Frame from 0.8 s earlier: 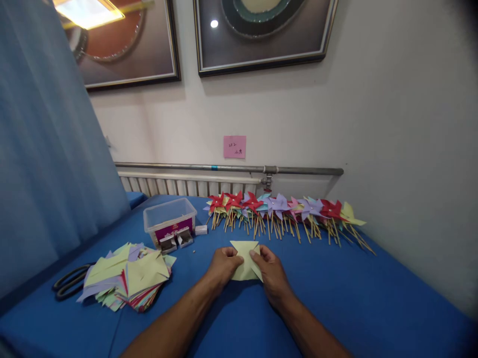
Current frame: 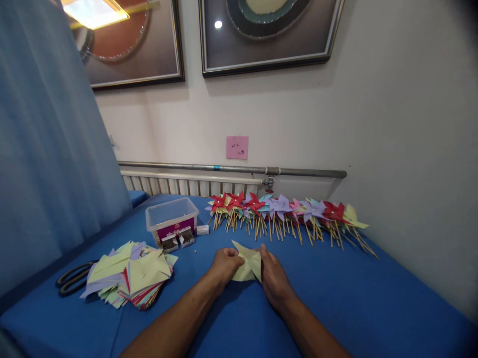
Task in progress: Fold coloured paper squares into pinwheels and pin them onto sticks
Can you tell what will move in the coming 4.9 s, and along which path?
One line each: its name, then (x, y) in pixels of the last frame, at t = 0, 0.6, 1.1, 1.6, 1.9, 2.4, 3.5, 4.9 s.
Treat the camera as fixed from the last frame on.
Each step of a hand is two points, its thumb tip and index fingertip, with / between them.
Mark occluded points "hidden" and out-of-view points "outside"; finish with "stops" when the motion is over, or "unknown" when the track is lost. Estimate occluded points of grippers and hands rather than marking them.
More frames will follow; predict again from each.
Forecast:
right hand: (260, 242)/(244, 250) (258, 242)/(245, 250) (251, 248)/(246, 251) (245, 253)/(244, 255) (251, 247)/(243, 256) (246, 253)/(249, 256) stops

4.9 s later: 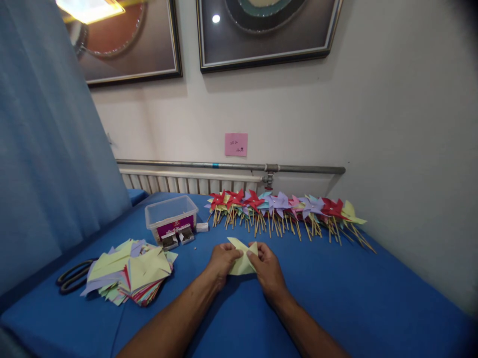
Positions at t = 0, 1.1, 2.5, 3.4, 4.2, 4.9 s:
left hand: (245, 252)/(236, 253) (246, 250)/(240, 254) (243, 255)/(237, 257) (236, 245)/(229, 246) unknown
right hand: (246, 248)/(248, 246) (250, 249)/(252, 245) (244, 250)/(248, 248) (251, 245)/(248, 243) (246, 251)/(249, 235) (245, 253)/(249, 236)

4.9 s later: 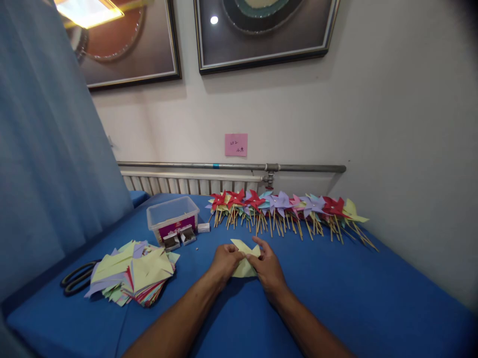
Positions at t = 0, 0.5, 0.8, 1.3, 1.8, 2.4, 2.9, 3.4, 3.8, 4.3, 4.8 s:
pale yellow paper pinwheel: (245, 259) (245, 259) (245, 259) (244, 258) (244, 258) (243, 258) (235, 249) (238, 246) (240, 248) (240, 249) (244, 252)
left hand: (248, 254)/(239, 256) (246, 254)/(240, 256) (245, 253)/(238, 255) (245, 250)/(238, 254) (246, 251)/(240, 254) (246, 254)/(241, 254) (236, 244)/(231, 245) unknown
right hand: (246, 253)/(250, 236) (247, 256)/(250, 238) (246, 254)/(251, 236) (245, 249)/(243, 251) (244, 252)/(242, 253) (243, 251)/(243, 253) (241, 263)/(236, 250) (244, 251)/(241, 256) (248, 250)/(248, 258) (246, 253)/(247, 261) (247, 246)/(249, 245)

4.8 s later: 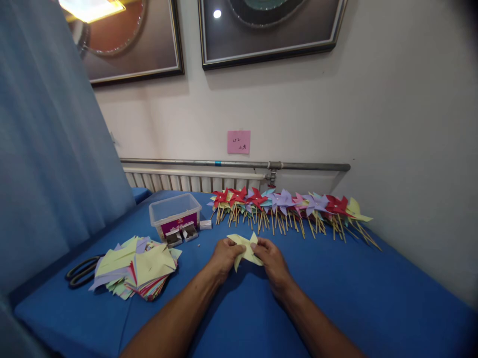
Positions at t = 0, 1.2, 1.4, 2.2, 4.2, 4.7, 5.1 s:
right hand: (249, 243)/(251, 242) (248, 244)/(247, 246) (248, 244)/(247, 246) (247, 246)/(247, 246) (247, 253)/(248, 253) (248, 251)/(247, 247) (251, 248)/(249, 246)

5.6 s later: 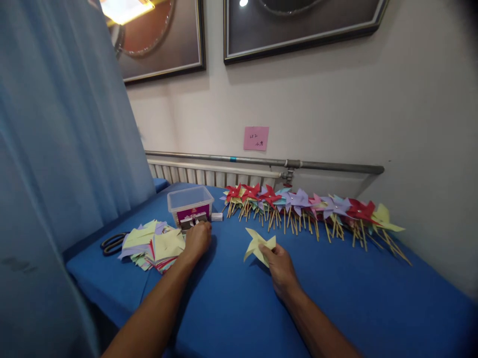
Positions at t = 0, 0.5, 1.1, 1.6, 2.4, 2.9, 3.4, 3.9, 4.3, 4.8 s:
left hand: (206, 228)/(208, 232) (208, 232)/(209, 236) (232, 243)/(234, 247) (229, 241)/(233, 243) (229, 246)/(233, 249) (248, 238)/(246, 239) (254, 246)/(254, 248) (253, 246)/(253, 248) (252, 245)/(252, 248) (250, 243)/(249, 247)

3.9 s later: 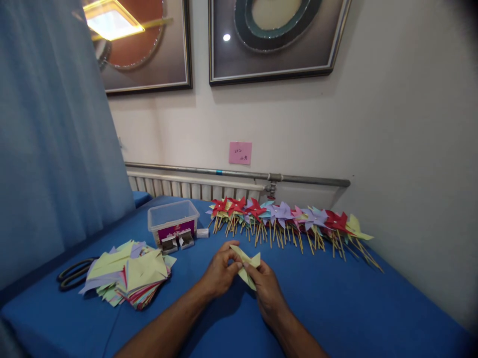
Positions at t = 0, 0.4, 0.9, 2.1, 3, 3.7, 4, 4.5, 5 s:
right hand: (243, 259)/(241, 255) (243, 258)/(240, 256) (241, 259)/(242, 258) (243, 261)/(239, 257) (240, 261)/(237, 261) (240, 263)/(240, 267) (239, 263)/(240, 268) (238, 263)/(244, 271) (238, 261)/(239, 265)

